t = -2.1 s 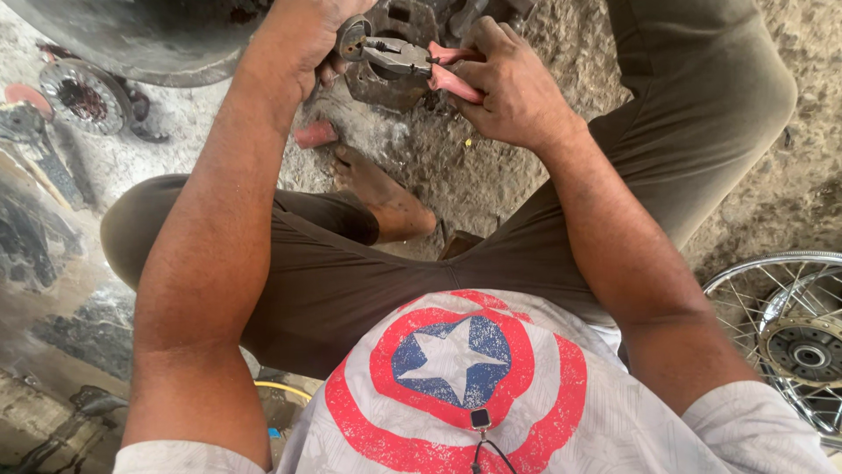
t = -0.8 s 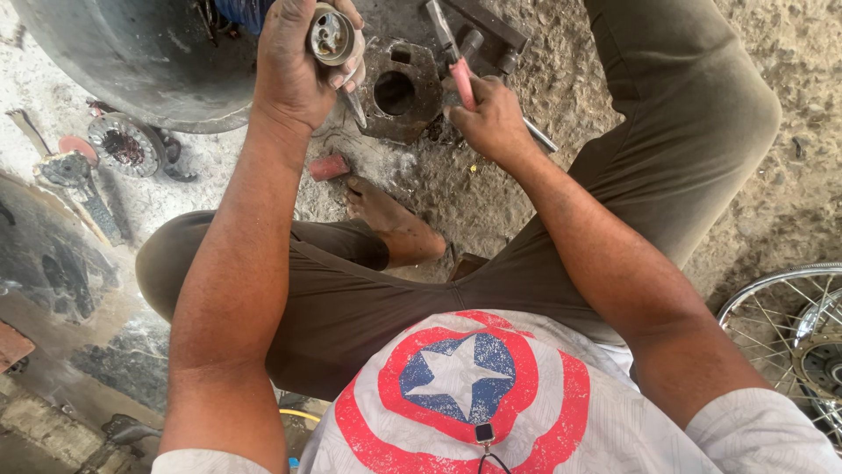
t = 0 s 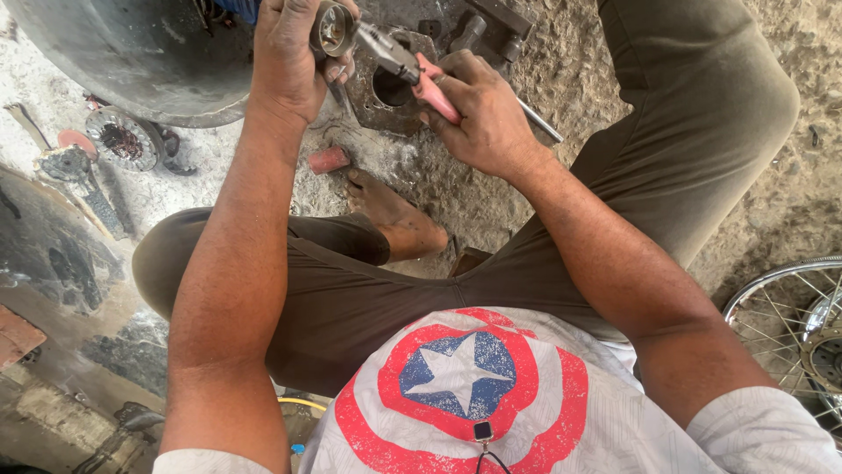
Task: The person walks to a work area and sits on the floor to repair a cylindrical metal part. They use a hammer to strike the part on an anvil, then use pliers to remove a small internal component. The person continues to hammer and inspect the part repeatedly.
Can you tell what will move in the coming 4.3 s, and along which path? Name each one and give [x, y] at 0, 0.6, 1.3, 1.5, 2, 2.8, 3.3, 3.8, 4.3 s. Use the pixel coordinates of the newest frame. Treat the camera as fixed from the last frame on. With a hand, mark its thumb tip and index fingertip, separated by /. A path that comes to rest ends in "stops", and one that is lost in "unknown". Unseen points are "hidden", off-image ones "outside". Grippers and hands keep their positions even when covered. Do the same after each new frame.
pink-handled pliers: [413, 72] [407, 92] [435, 86] [433, 84] [471, 30] [470, 28] [431, 58] [466, 48] [475, 39]
cylindrical metal part: [333, 29] [338, 33] outside [369, 3] [370, 8] [373, 15] [373, 19] [388, 39] [402, 45]
left hand: outside/[336, 10] [340, 4]/[345, 14] [392, 26]/[350, 23] [385, 27]/[363, 14] unknown
right hand: [424, 117]/[430, 89] [417, 137]/[432, 124] [433, 129]/[432, 129] [435, 128]/[436, 131] [456, 66]/[468, 73] [452, 68]/[476, 78] [443, 93]/[460, 88] [469, 88]/[482, 90] [466, 77]/[483, 81]

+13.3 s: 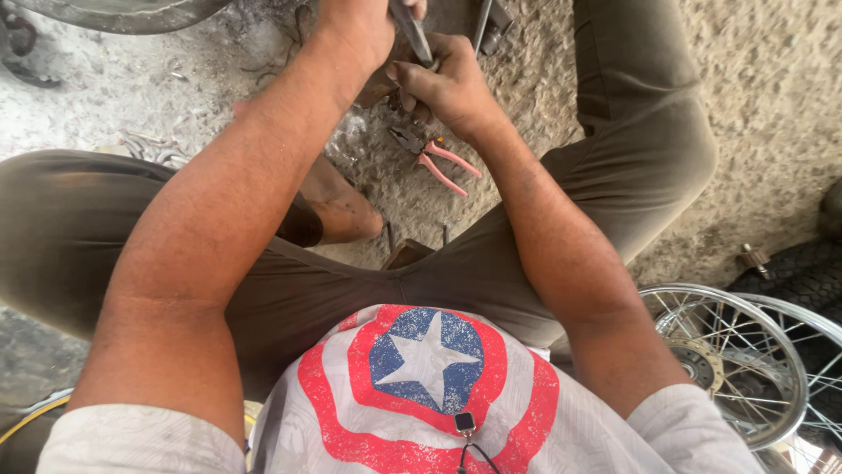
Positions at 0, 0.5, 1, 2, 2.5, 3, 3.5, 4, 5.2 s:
cylindrical metal part: [424, 68] [416, 66] [440, 21] [431, 4] [380, 24] [365, 19] [389, 10] [402, 27] [405, 32]
right hand: [398, 69]/[395, 67] [378, 77]/[380, 70] [411, 44]/outside [403, 65]/outside [435, 53]/outside [419, 46]/[422, 5] [411, 19]/[425, 2] [409, 24]/[421, 5] [403, 28]/[415, 13]

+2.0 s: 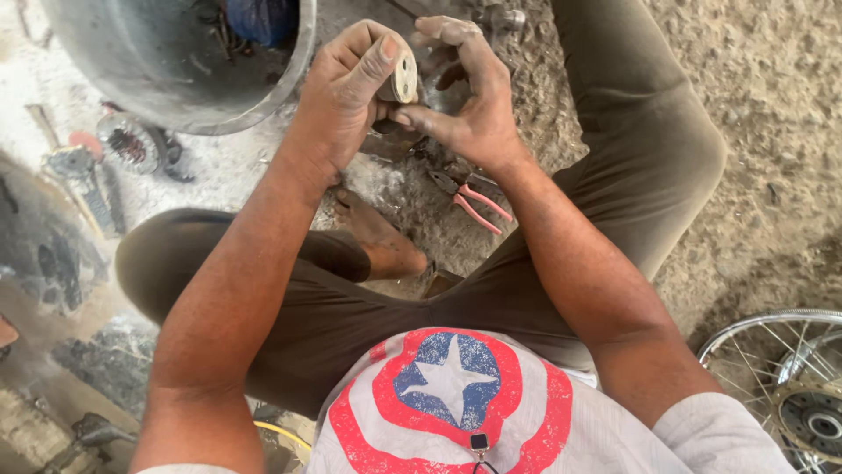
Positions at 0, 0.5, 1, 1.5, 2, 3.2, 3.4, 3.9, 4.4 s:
cylindrical metal part: [399, 74] [366, 96] [353, 95] [377, 86] [392, 95] [396, 99] [398, 101] stops
left hand: [387, 44]/[401, 62] [329, 41]/[384, 84] [316, 38]/[376, 94] [418, 101]/[381, 62] [421, 103]/[392, 65] [428, 119]/[399, 67] [429, 118]/[400, 68] [439, 127]/[396, 82] [436, 128]/[396, 85]
right hand: [398, 123]/[429, 27] [414, 108]/[429, 57] [405, 106]/[412, 76] [412, 88]/[426, 74] [414, 93]/[423, 77] [409, 97]/[418, 84] [407, 99]/[419, 85] [406, 104]/[419, 88] [405, 107]/[419, 89]

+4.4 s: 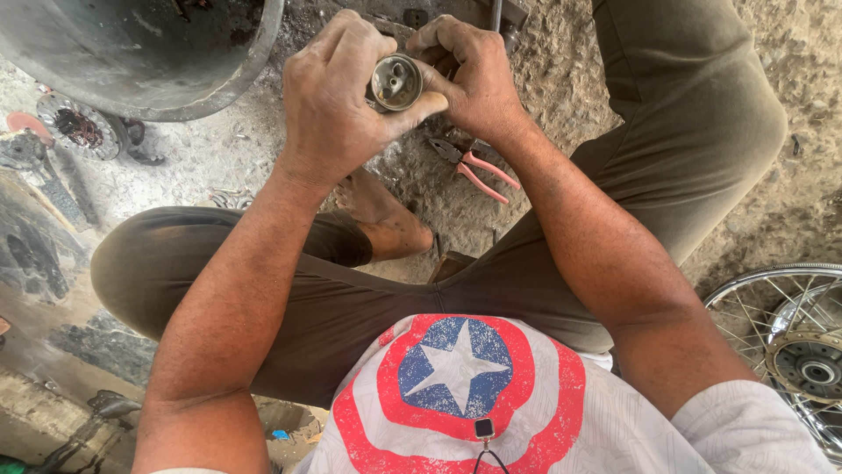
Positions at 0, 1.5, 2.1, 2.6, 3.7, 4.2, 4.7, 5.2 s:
cylindrical metal part: [395, 82] [381, 43] [397, 61] [387, 50] hidden hidden hidden [396, 40]
hammer with metal handle: [496, 16] [496, 16] [496, 16] hidden [483, 112] [482, 99] [482, 84] [493, 87]
steel chisel punch: [488, 152] [488, 152] [488, 152] [488, 152] [488, 152] [488, 152] [519, 153] [457, 134]
left hand: [442, 104]/[393, 56] [364, 18]/[399, 23] [405, 50]/[394, 39] [412, 80]/[388, 52] unknown
right hand: [401, 74]/[416, 48] [414, 55]/[426, 32] [421, 84]/[413, 39] [440, 52]/[438, 40] [471, 40]/[475, 31] unknown

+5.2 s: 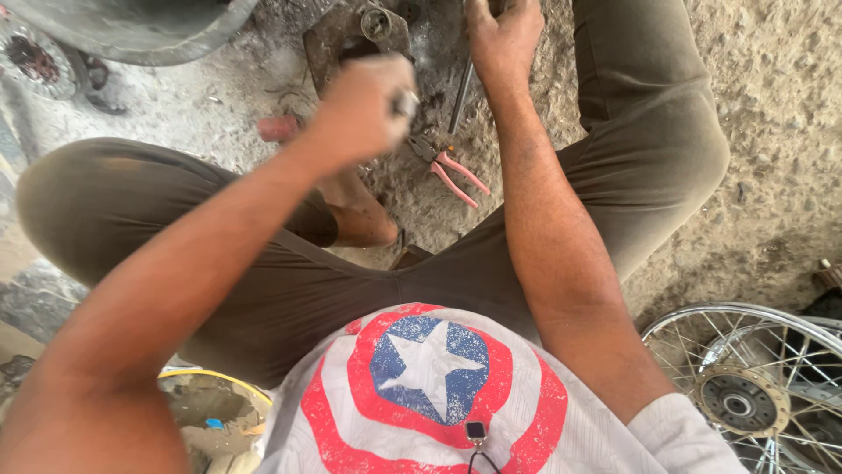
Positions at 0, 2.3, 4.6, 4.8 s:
cylindrical metal part: [376, 24] [390, 26] hidden [399, 22]
hammer with metal handle: [463, 84] [491, 31] [487, 43] [480, 43]
left hand: [401, 108]/[399, 98] [406, 39]/outside unknown
right hand: outside [480, 7]/[496, 16] [470, 59]/[470, 80] [465, 60]/[466, 83]

